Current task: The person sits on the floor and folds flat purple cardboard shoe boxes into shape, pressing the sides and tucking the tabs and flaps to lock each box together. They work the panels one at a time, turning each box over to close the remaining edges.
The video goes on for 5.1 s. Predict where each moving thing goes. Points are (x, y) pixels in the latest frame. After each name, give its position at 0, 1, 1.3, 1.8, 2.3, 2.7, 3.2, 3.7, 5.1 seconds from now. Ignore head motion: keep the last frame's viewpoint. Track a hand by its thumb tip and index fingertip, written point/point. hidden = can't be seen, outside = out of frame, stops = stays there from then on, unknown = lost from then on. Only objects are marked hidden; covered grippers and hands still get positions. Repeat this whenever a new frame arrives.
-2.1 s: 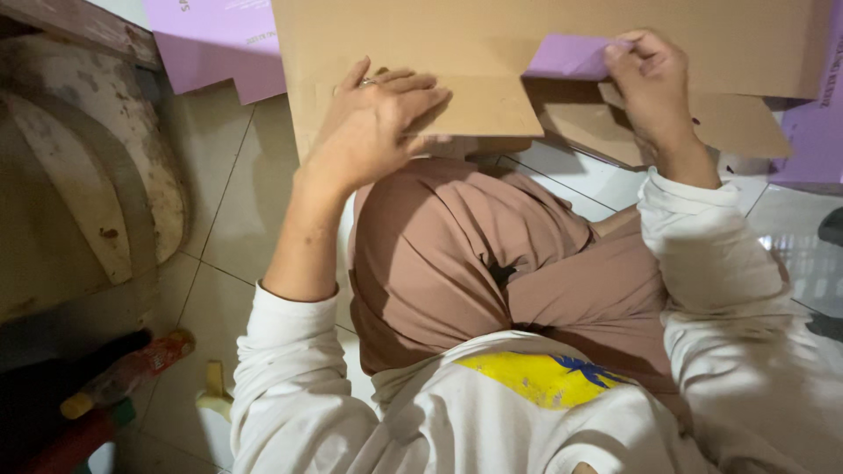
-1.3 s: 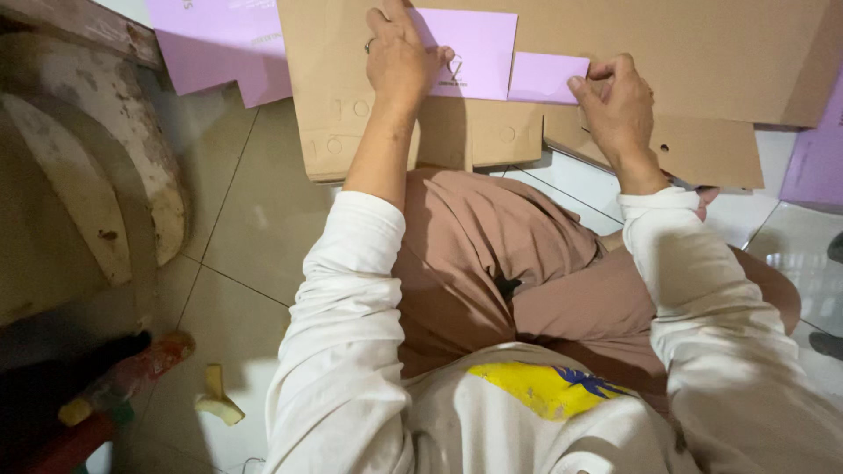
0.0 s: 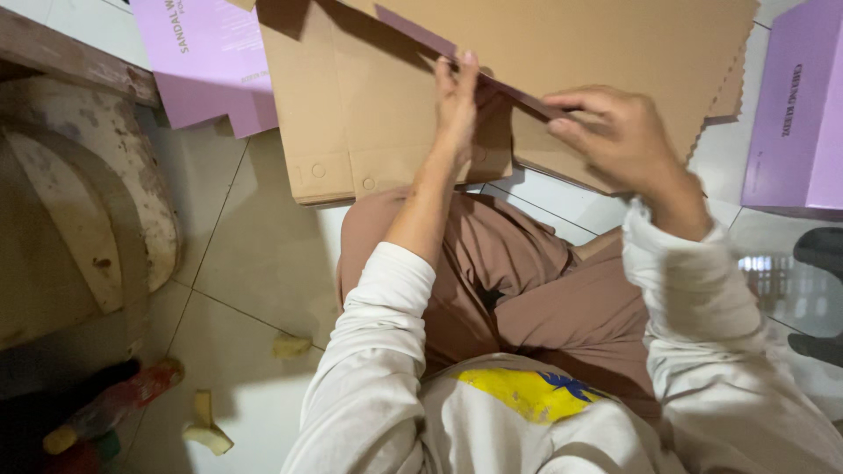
purple and brown cardboard shoe box blank: (580, 66) (580, 153) (566, 149) (574, 113) (568, 105) (563, 96) (575, 96) (580, 78) (588, 37)
left hand: (467, 57)/(458, 50) (437, 39)/(430, 21) (433, 35)/(426, 8) (455, 64)/(457, 6) (473, 42)/(431, 10) (436, 61)/(423, 34) (504, 95)/(524, 65) (489, 84)/(487, 71) (459, 38)/(390, 6)
right hand: (553, 128)/(549, 106) (740, 77)/(760, 36) (661, 72)/(684, 32) (750, 32)/(745, 29) (681, 127)/(727, 89) (525, 240)/(514, 146) (535, 216)/(514, 149) (600, 186)/(572, 129) (689, 75)/(702, 77)

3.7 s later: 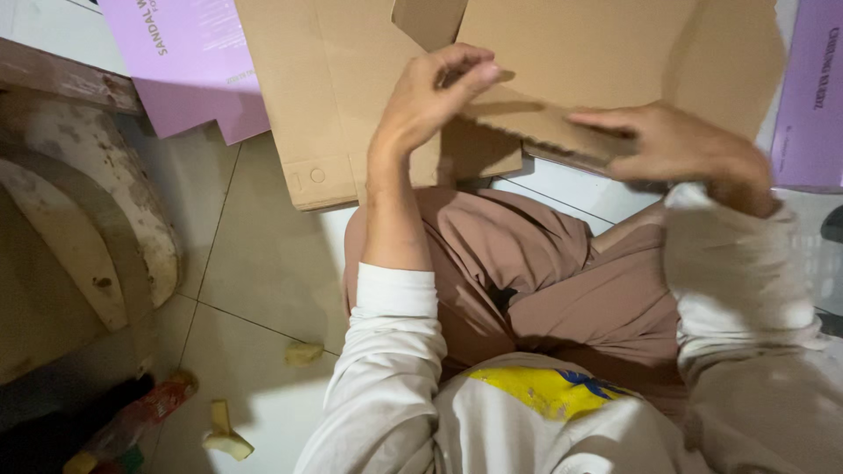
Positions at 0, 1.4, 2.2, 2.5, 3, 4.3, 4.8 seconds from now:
purple and brown cardboard shoe box blank: (593, 59) (603, 17) (583, 35) (571, 43) (603, 52) (644, 76) (641, 60)
left hand: (495, 74)/(491, 57) (462, 30)/(385, 0) (490, 64)/outside (454, 60)/(463, 7) (417, 85)/(403, 16) (392, 77)/(372, 40) (413, 82)/(377, 50)
right hand: (615, 173)/(582, 112) (712, 51)/(726, 51) (651, 39)/(647, 50) (637, 49)/(640, 59) (744, 55)/(774, 14) (767, 72)/(775, 43) (769, 51)/(769, 24)

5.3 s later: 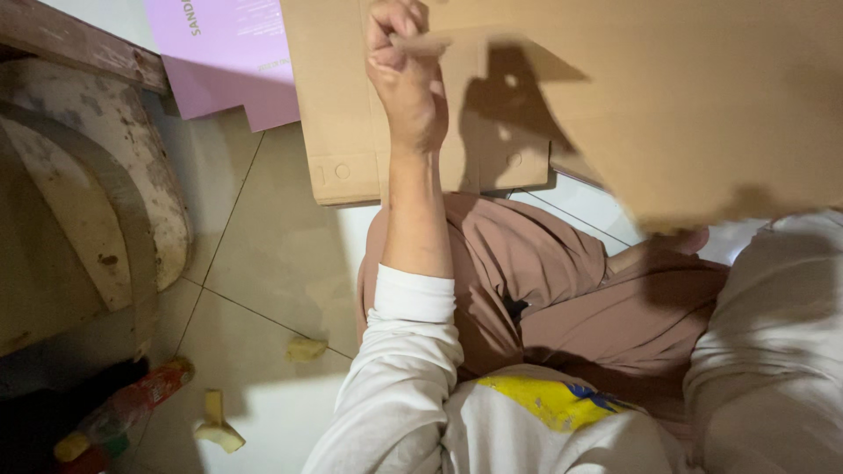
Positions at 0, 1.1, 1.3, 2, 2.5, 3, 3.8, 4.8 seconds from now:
purple and brown cardboard shoe box blank: (672, 86) (650, 61) (637, 64) (625, 69) (635, 79) (648, 94) (628, 90) (597, 80)
left hand: (437, 34)/(410, 31) (562, 94)/(538, 93) (543, 78)/(516, 96) (575, 135)/(579, 48) (526, 97)/(487, 17) (517, 162)/(507, 156) (523, 135)/(538, 130) (434, 44)/outside
right hand: (797, 82)/(792, 59) (748, 54)/(804, 26) (595, 133)/(679, 21) (593, 124)/(621, 58) (736, 160)/(748, 146) (809, 107)/(791, 97) (709, 88)/(714, 75) (711, 147)/(734, 82)

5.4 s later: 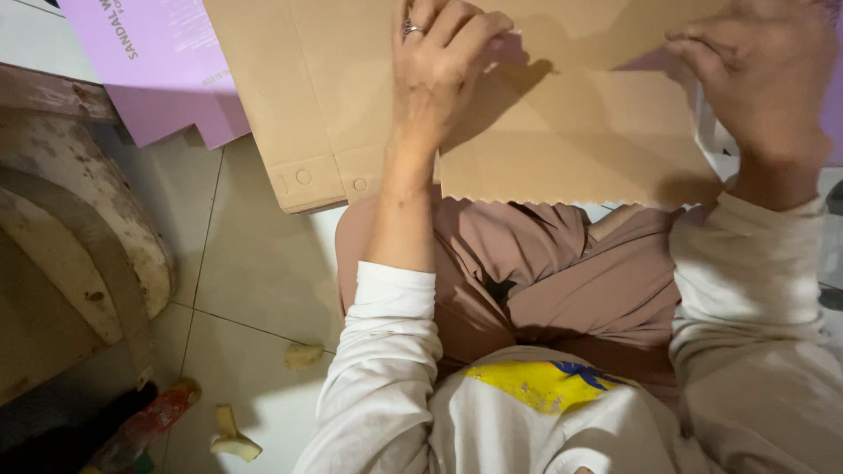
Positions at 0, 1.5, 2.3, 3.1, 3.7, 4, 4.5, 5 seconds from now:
purple and brown cardboard shoe box blank: (580, 79) (583, 84) (579, 62) (588, 34) (575, 29) (575, 33) (562, 34) (553, 30)
left hand: (492, 39)/(498, 24) (514, 60)/(517, 47) (491, 24)/(502, 51) (497, 23)/outside outside outside outside/(411, 1) (444, 1)/outside
right hand: (682, 64)/(695, 51) (593, 224)/(582, 109) (648, 134)/(637, 129) (708, 38)/outside (709, 19)/(684, 25) (715, 17)/(688, 18) (797, 8)/(739, 11) (641, 69)/outside

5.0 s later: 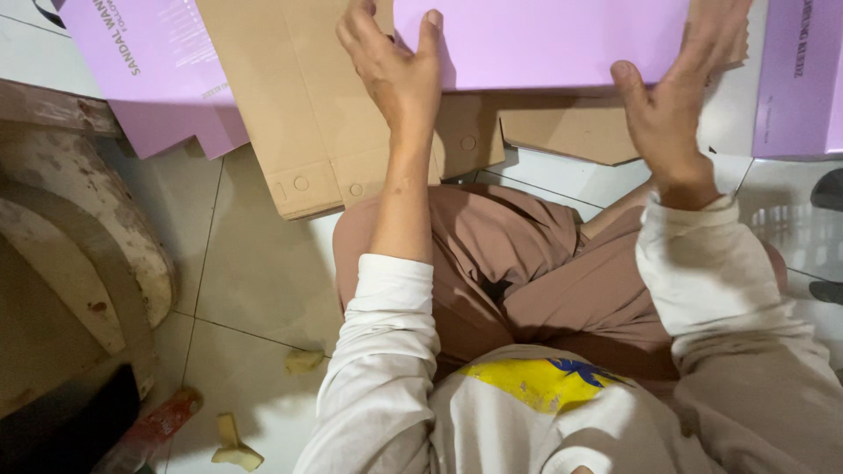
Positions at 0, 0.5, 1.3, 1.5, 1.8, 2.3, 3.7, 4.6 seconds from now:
purple and brown cardboard shoe box blank: (540, 39) (543, 45) (539, 46) (532, 45) (565, 30) (540, 42) (523, 38) (507, 46)
left hand: (434, 14)/(384, 4) (535, 111)/(505, 76) (516, 99)/(481, 83) (485, 93)/(472, 68) (507, 101)/(536, 64) (423, 104)/(448, 93) (484, 93)/(488, 85) (492, 118)/(502, 104)
right hand: (626, 75)/(715, 5) (559, 99)/(581, 71) (654, 42)/(675, 20) (623, 76)/(654, 30) (534, 98)/(537, 73) (545, 124)/(548, 53) (595, 160)/(583, 108) (644, 10)/outside

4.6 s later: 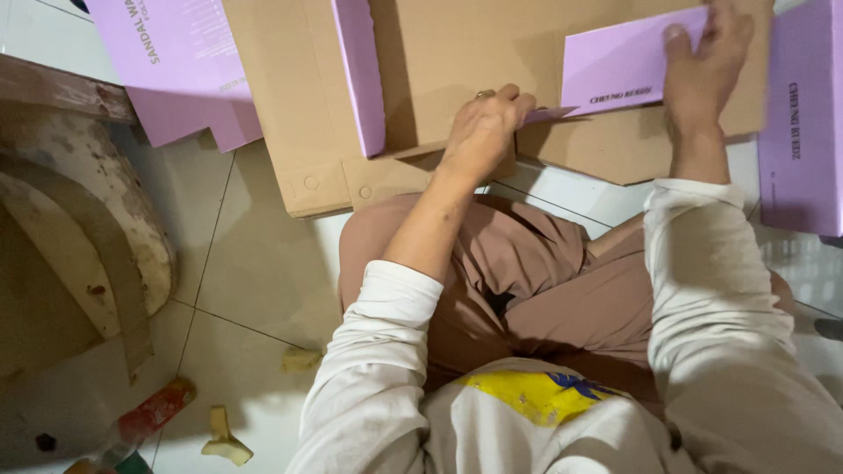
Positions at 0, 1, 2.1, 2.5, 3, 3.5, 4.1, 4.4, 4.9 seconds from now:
purple and brown cardboard shoe box blank: (527, 59) (518, 70) (503, 61) (515, 59) (571, 62) (579, 71) (644, 74) (629, 120) (605, 134)
left hand: (506, 130)/(518, 117) (528, 87)/(521, 76) (541, 101)/(550, 78) (513, 114)/(534, 94) (400, 52)/(379, 22) (409, 62)/(418, 44) (435, 29)/outside (474, 69)/(478, 18) (464, 89)/outside
right hand: (668, 32)/(699, 5) (538, 116)/(556, 94) (561, 103)/(556, 107) (562, 113)/(555, 115) (692, 92)/(684, 93) (669, 69)/(730, 28) outside (769, 55)/(764, 16) (735, 83)/outside

